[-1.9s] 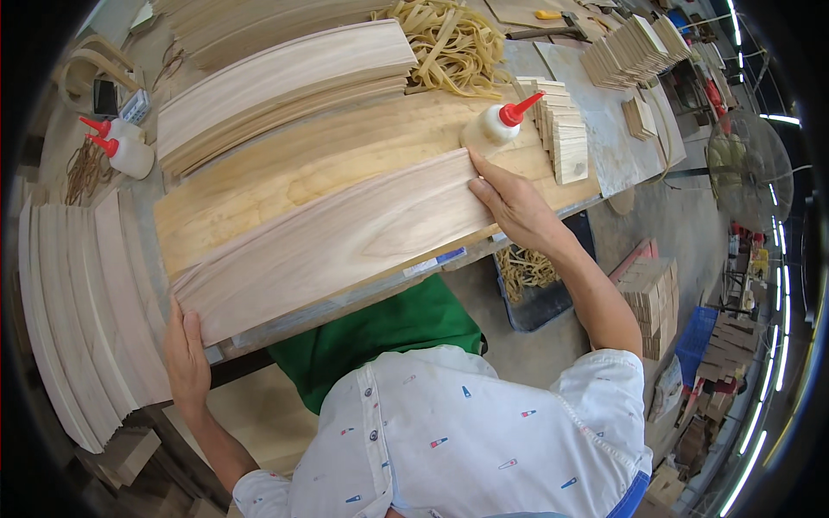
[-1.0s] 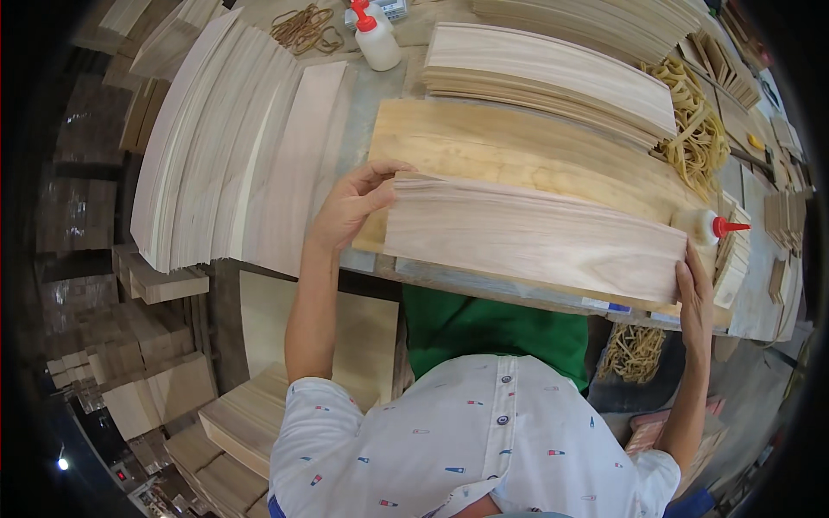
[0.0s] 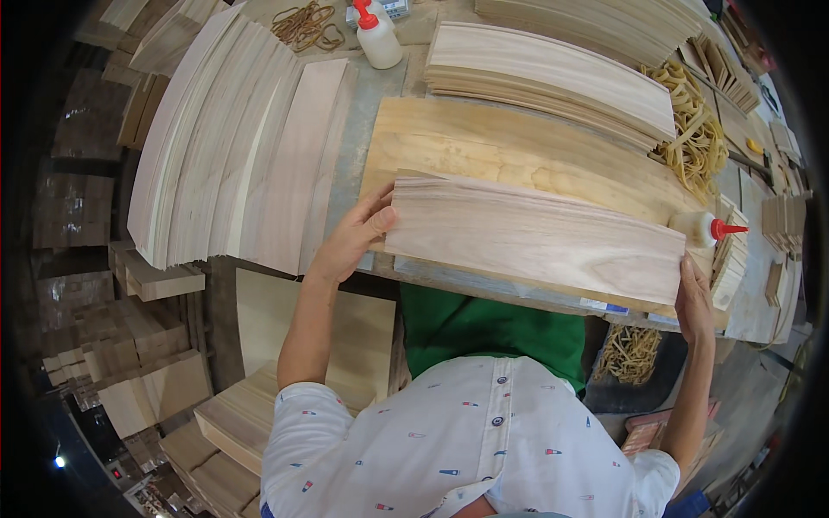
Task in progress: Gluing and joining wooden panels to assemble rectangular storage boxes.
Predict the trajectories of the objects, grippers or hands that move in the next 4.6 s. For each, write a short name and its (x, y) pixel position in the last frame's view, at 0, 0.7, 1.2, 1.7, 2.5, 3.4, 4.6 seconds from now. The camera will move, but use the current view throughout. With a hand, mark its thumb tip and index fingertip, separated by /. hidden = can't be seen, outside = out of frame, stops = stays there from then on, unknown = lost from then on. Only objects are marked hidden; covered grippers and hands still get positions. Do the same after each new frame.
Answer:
long rectangular wooden box: (544, 237) (544, 241) (539, 240) (536, 277) (555, 216) stops
left hand: (393, 207)/(394, 185) (392, 208)/(395, 187) (386, 208)/(396, 196) (373, 251)/(384, 225) (406, 236)/(392, 144) (390, 193)/(389, 149) (322, 217)/(313, 196)
right hand: (687, 260)/(670, 249) (687, 258)/(667, 254) (681, 257)/(660, 250) (673, 290)/(650, 279) (657, 296)/(681, 212) (674, 276)/(675, 239) (694, 190)/(695, 183)

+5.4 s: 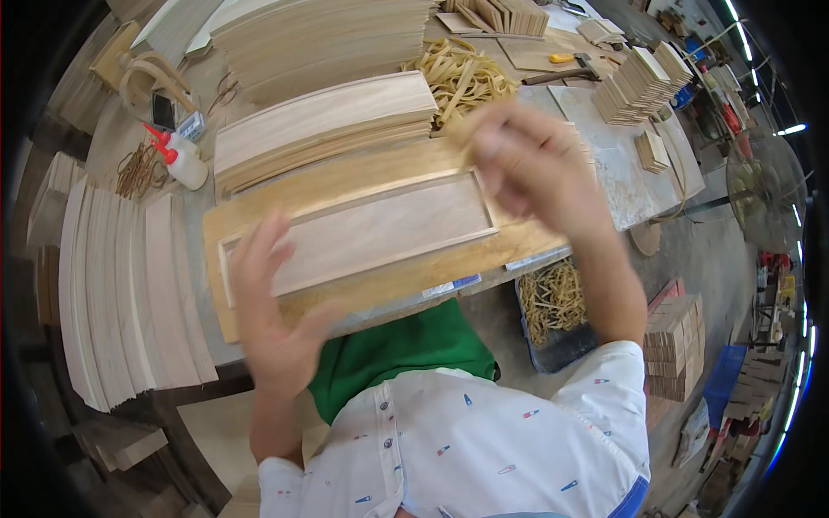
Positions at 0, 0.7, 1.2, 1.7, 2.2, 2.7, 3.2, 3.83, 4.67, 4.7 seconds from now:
long rectangular wooden box: (363, 233) (363, 233) (353, 233) (358, 236) (360, 244) (360, 242) (358, 243) (356, 248) (376, 287) (376, 289)
yellow rubber band: (460, 132) (349, 235) (340, 217) hidden hidden hidden hidden hidden (376, 296) (376, 299)
left hand: (318, 280)/(272, 221) (216, 289)/(207, 257) (225, 265)/(227, 239) (218, 238)/(221, 243) (213, 245)/(219, 241) (210, 246)/(222, 244) (215, 238)/(224, 238) (262, 314)/(242, 232) (199, 334)/(219, 312) (200, 334)/(219, 312)
right hand: (483, 126)/(462, 135) (513, 186)/(507, 159) (496, 173)/(484, 163) (492, 165)/(482, 168) (487, 175)/(476, 177) (492, 179)/(477, 180) (488, 168)/(487, 184) (489, 258)/(464, 174) (532, 237)/(499, 243) (531, 236)/(500, 242)

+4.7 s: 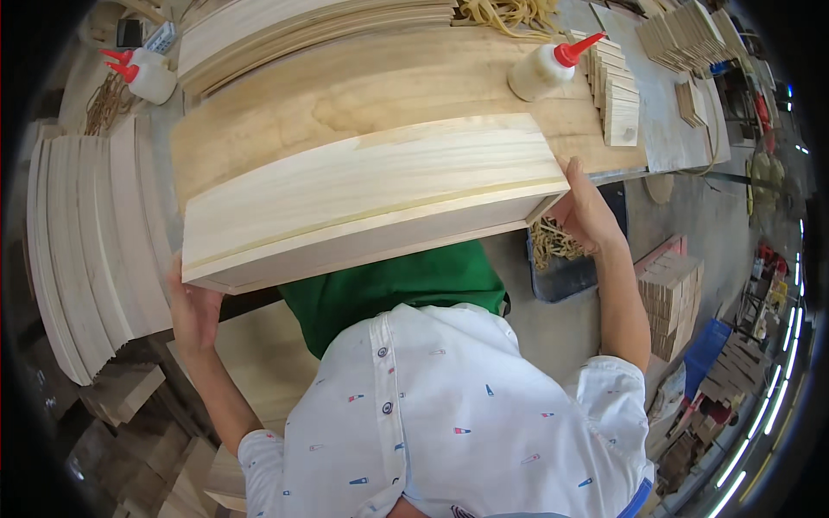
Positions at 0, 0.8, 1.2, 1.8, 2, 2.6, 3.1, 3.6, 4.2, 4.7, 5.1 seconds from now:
long rectangular wooden box: (376, 201) (361, 143) (366, 142) (379, 129) stops
yellow rubber band: hidden hidden hidden hidden hidden hidden (510, 6) (444, 46) (379, 168) (361, 114) (352, 89)
white glue bottle with red nozzle: (543, 71) (543, 71) (543, 71) (561, 58) (570, 56) stops
left hand: (170, 270)/(192, 240) (244, 246)/(184, 173) (250, 242)/(188, 173) (261, 222)/(200, 152) (228, 237)/(184, 190) (190, 278)/(196, 264) (199, 274)/(202, 260) (277, 194)/(255, 138) (210, 243)/(194, 202) (211, 185)/(204, 147) (201, 155)/(214, 144)
right hand: (570, 157)/(528, 158) (515, 161)/(518, 67) (551, 115)/(576, 78) (553, 78)/(571, 59) (587, 78)/(589, 71) outside outside (454, 45)/(451, 47) (570, 125)/(561, 96) (556, 83)/(543, 56) (550, 66)/(537, 68)

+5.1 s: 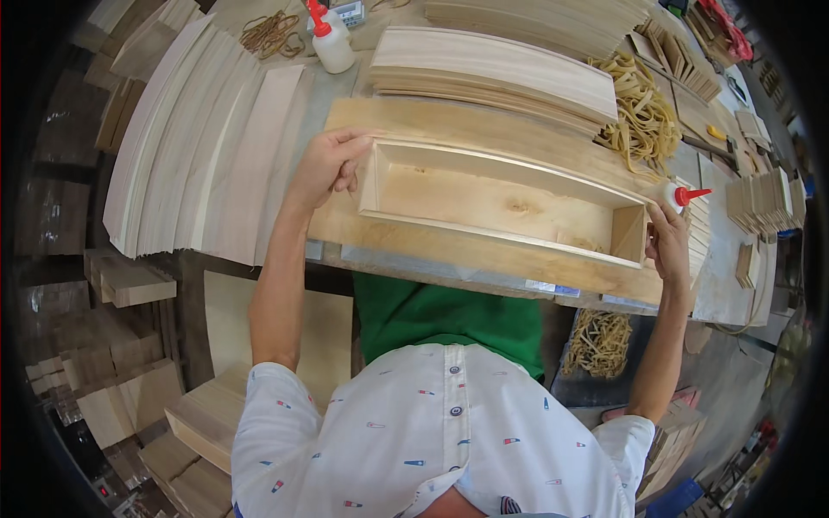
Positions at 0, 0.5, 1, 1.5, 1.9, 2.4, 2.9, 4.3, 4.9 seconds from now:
long rectangular wooden box: (508, 198) (507, 203) (506, 207) (506, 207) (507, 210) (502, 216) stops
left hand: (369, 141)/(380, 138) (369, 130)/(381, 141) (374, 178)/(371, 138) (375, 209)/(363, 145) (364, 237)/(386, 135) (365, 202)/(357, 136) (376, 186)/(375, 138) (358, 225)/(369, 144) (390, 232)/(431, 148)
right hand: (653, 204)/(642, 202) (649, 207)/(641, 205) (647, 222)/(641, 204) (641, 236)/(648, 207) (616, 287)/(637, 199) (615, 290)/(634, 206) (621, 290)/(636, 205) (620, 296)/(635, 207) (606, 280)/(613, 195)

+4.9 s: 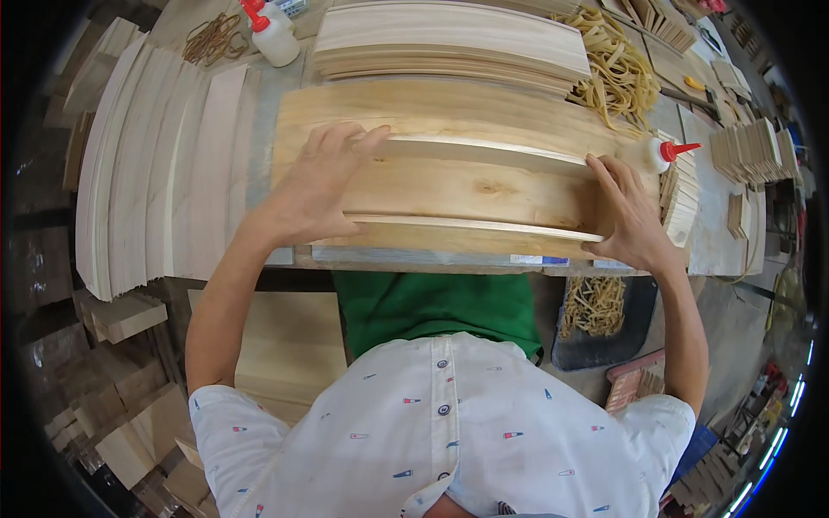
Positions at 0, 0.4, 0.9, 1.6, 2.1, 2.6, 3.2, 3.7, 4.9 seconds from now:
long rectangular wooden box: (473, 189) (479, 182) (468, 189) (469, 191) (473, 193) (475, 192) (490, 194) (501, 193) (506, 194)
left hand: (357, 226)/(386, 130) (343, 223)/(371, 119) (351, 239)/(371, 136) (372, 230)/(399, 139) (344, 251)/(327, 141) (330, 235)/(302, 160) (293, 214)/(286, 174) (310, 209)/(288, 158) (599, 202)/(612, 176)
right hand: (595, 246)/(593, 155) (601, 240)/(603, 148) (585, 245)/(580, 150) (571, 232)/(554, 150) (588, 258)/(615, 153) (612, 235)/(630, 163) (617, 170)/(603, 167) (618, 167)/(598, 166) (613, 195)/(600, 173)

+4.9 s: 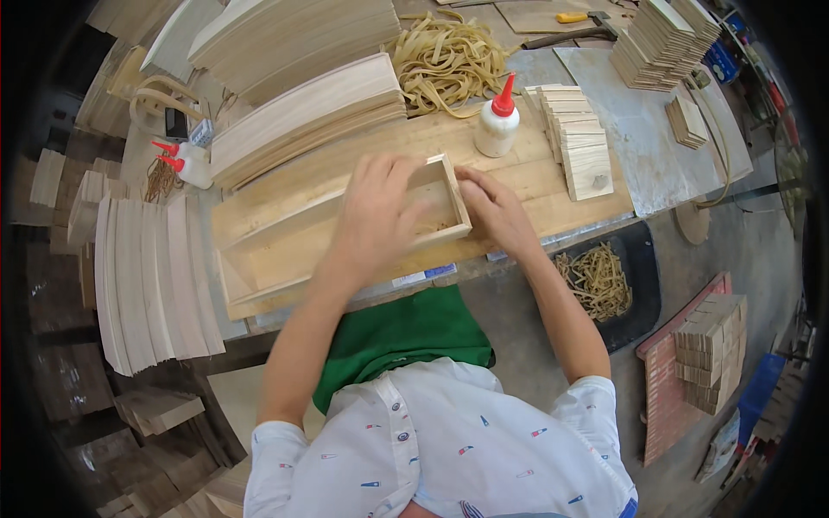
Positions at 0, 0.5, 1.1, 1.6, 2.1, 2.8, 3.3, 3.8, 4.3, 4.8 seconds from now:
long rectangular wooden box: (339, 236) (344, 234) (363, 238) (305, 246) (284, 259) (285, 261) (355, 222) (298, 245) (222, 483) outside
left hand: (430, 202)/(427, 171) (440, 174)/(452, 155) (240, 270)/(223, 253) (239, 297)/(245, 284) (246, 299)/(251, 284) (252, 296)/(239, 277) (296, 335)/(281, 320) (314, 355)/(292, 334) (240, 504)/(232, 502) outside
right hand: (462, 184)/(457, 169) (460, 201)/(460, 180) (473, 146)/(468, 155) (246, 219)/(258, 211) (240, 244)/(251, 236) (263, 215)/(272, 199) (414, 188)/(394, 156) (333, 204)/(319, 204) (239, 467)/(213, 461) (282, 412)/(263, 410)

